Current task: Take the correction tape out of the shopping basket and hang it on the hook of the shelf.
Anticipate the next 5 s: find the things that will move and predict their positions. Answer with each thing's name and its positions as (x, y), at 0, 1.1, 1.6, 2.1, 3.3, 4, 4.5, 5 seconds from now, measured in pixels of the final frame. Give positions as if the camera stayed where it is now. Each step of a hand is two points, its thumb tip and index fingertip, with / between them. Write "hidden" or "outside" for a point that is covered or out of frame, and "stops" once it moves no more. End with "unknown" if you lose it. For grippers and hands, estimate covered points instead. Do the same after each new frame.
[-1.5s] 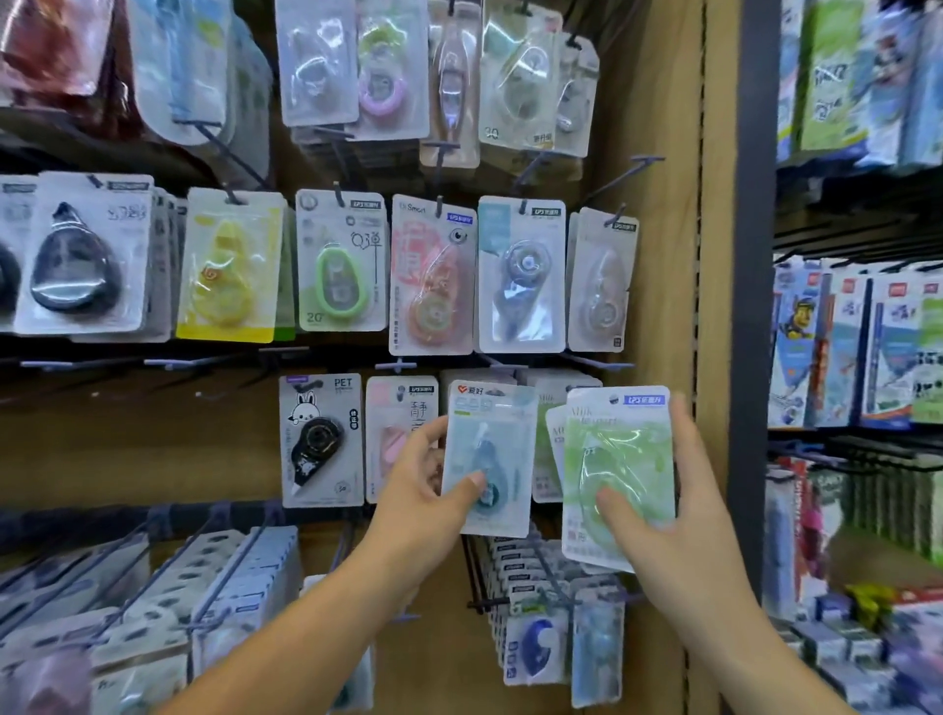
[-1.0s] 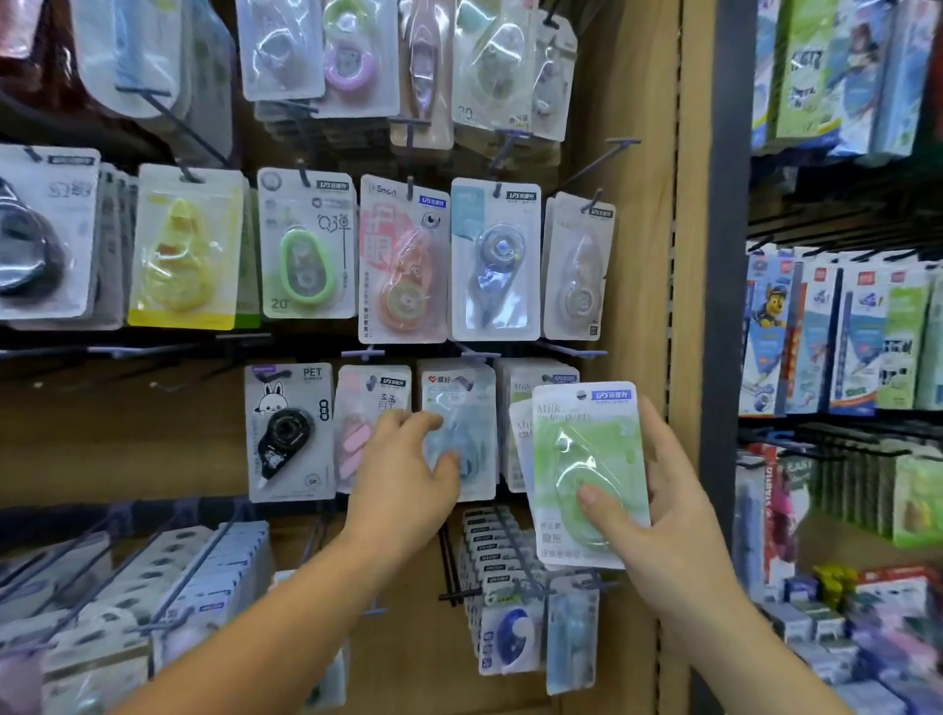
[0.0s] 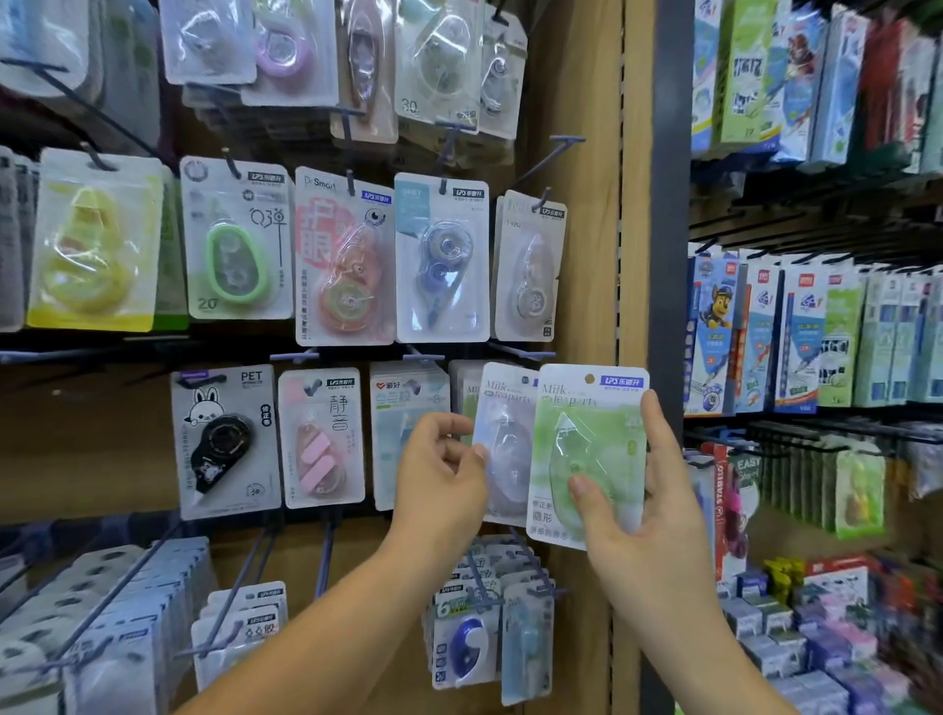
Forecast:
green correction tape pack: (588, 454) (519, 442) (516, 447) (502, 440) (428, 519) hidden hidden hidden
lavender correction tape pack: (505, 442) (469, 427) hidden hidden hidden hidden hidden hidden
left hand: (477, 441)/(472, 424) (460, 425)/(469, 390) (494, 421)/(493, 374) (488, 451)/(486, 380) outside unknown
right hand: (576, 482)/(647, 394) (521, 462)/(558, 382) (521, 463)/(559, 385) (491, 474)/(517, 400) outside outside outside outside

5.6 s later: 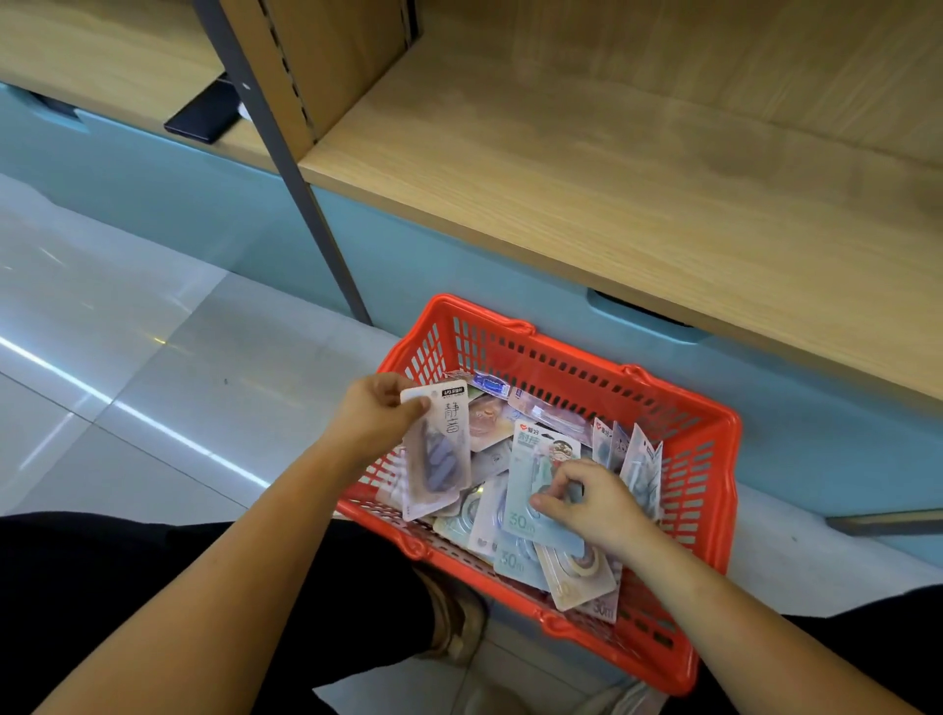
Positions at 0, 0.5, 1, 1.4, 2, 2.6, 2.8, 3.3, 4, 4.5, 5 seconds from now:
blue striped correction tape pack: (438, 442) (602, 423) (654, 432) (657, 427) (590, 444) (567, 438) (565, 439) (585, 429) (588, 442) (594, 439) (636, 402)
lavender correction tape pack: (548, 414) (548, 414) (562, 415) (546, 394) (552, 462) (539, 460) (535, 459) (558, 451) (557, 462) (568, 484) (581, 415)
green correction tape pack: hidden hidden hidden hidden hidden (454, 391) (456, 391) (464, 398) (504, 406) (506, 418) (502, 371)
large teal correction tape pack: (541, 488) (522, 510) stops
left hand: (424, 402)/(419, 404) (504, 408)/(506, 410) (528, 411)/(534, 399) (487, 399)/(501, 400) (543, 395)/(556, 398) (417, 439)/(417, 450) (450, 394)/(437, 381) (474, 426)/(450, 395) (517, 410)/(472, 424) (520, 440)/(492, 414) (504, 407)/(493, 391)
right hand: (532, 505)/(554, 501) (599, 414)/(608, 405) (647, 428)/(657, 414) (658, 416)/(662, 398) (597, 421)/(592, 392) (571, 418)/(584, 399) (568, 420)/(575, 403) (585, 415)/(600, 395) (580, 427)/(603, 407) (585, 440)/(597, 399) (621, 412)/(639, 362)

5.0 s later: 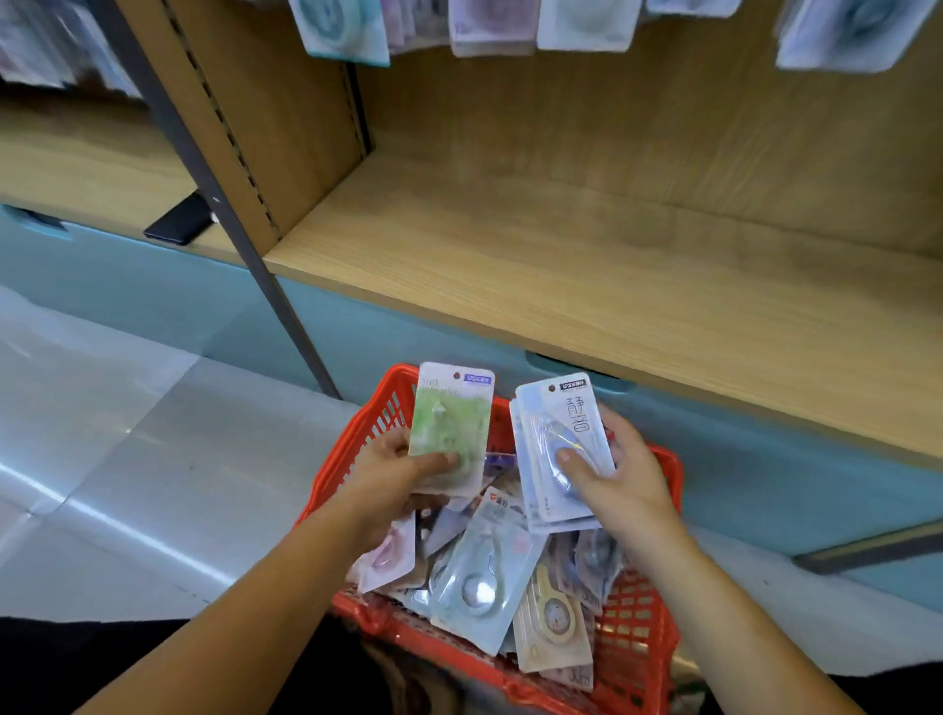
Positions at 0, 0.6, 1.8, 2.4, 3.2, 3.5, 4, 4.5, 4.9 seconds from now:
lavender correction tape pack: (525, 464) outside hidden hidden hidden hidden hidden hidden hidden
green correction tape pack: (451, 429) outside hidden hidden hidden hidden hidden hidden hidden
left hand: (455, 463)/(445, 449) outside unknown
right hand: (562, 459)/(572, 411) outside unknown

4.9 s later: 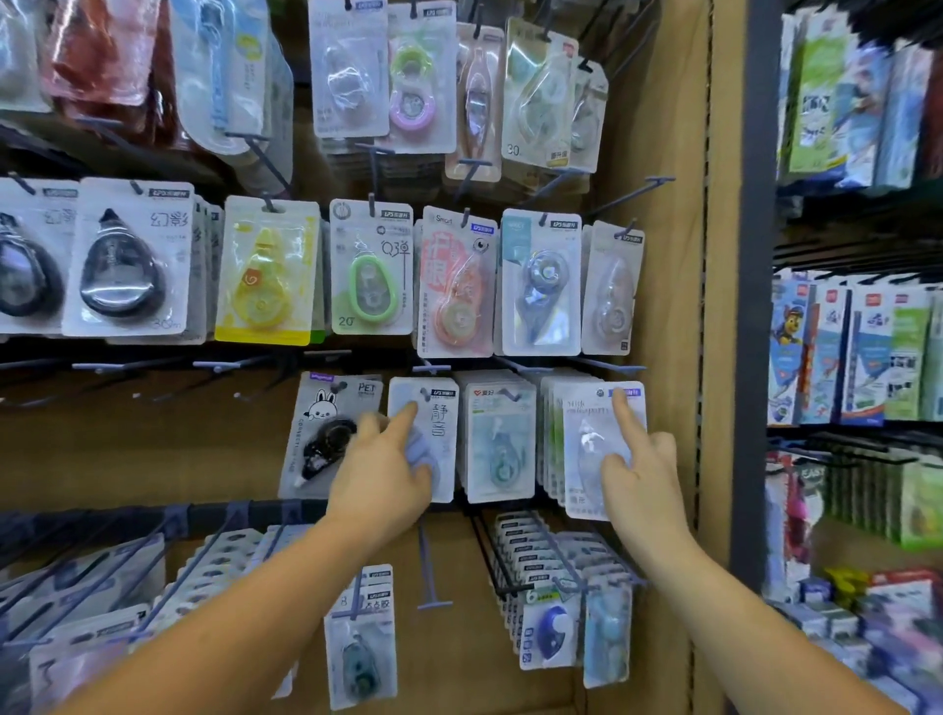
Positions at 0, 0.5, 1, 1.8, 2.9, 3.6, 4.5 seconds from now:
lavender correction tape pack: (604, 448) (600, 443) (610, 447) (583, 438) hidden hidden hidden
left hand: (424, 456)/(408, 395) (478, 464)/(475, 418) (508, 494)/(508, 448) (512, 505)/(512, 466) outside outside outside
right hand: (619, 451)/(618, 387) (584, 420)/(612, 374) (588, 427)/(605, 380) (561, 428)/(605, 390) outside outside outside

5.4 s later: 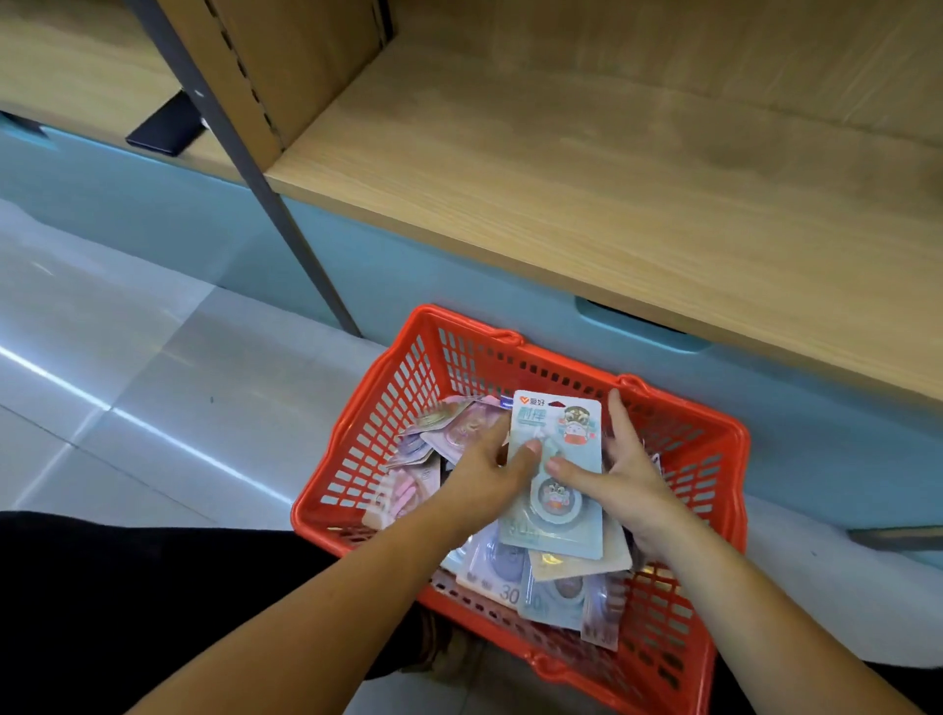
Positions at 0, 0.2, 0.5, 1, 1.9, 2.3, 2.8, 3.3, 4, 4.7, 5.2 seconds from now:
large teal correction tape pack: (554, 473) (577, 478) (579, 476) (572, 475) (615, 476) (655, 401) outside hidden hidden hidden hidden
large beige correction tape pack: (582, 560) (606, 559) (590, 559) (584, 559) (627, 567) (620, 520) hidden hidden hidden hidden hidden
green correction tape pack: hidden hidden (460, 412) (482, 430) (500, 444) (507, 379) outside hidden hidden hidden hidden
pink correction tape pack: hidden hidden hidden (455, 402) (484, 399) (486, 307) outside hidden hidden hidden hidden
left hand: (534, 441)/(541, 434) (464, 421)/(453, 398) (487, 458)/(453, 418) (479, 445)/(464, 431) (507, 459)/(472, 421) (517, 390)/(512, 386) outside unknown
right hand: (545, 470)/(598, 393) (564, 462)/(604, 393) (567, 476)/(633, 385) (561, 469)/(608, 400) (606, 468)/(649, 397) (659, 396)/(740, 303) unknown

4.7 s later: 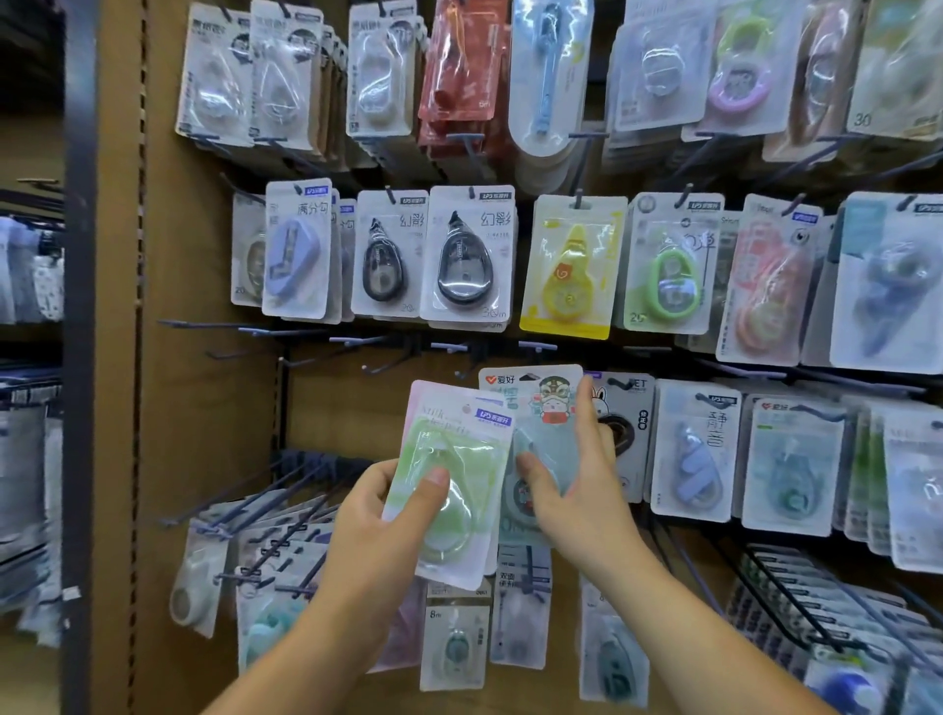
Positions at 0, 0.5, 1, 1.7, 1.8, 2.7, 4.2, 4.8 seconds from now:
large teal correction tape pack: (535, 450) (547, 447) (537, 441) (512, 434) stops
green correction tape pack: (449, 486) (460, 486) (466, 488) (569, 491) (633, 504) outside outside outside
pink correction tape pack: (414, 413) (427, 410) (430, 412) (524, 419) (583, 417) outside (923, 488) (903, 491)
left hand: (439, 468)/(438, 472) (455, 475)/(455, 475) (463, 477)/(460, 474) (566, 497)/(542, 480) (632, 509)/(601, 483) outside (900, 512)/(894, 510) (883, 524)/(879, 507)
right hand: (525, 454)/(593, 376) (531, 452)/(606, 376) (517, 454)/(582, 385) (638, 456)/(599, 472) (654, 503)/(648, 484) outside outside (936, 496)/outside

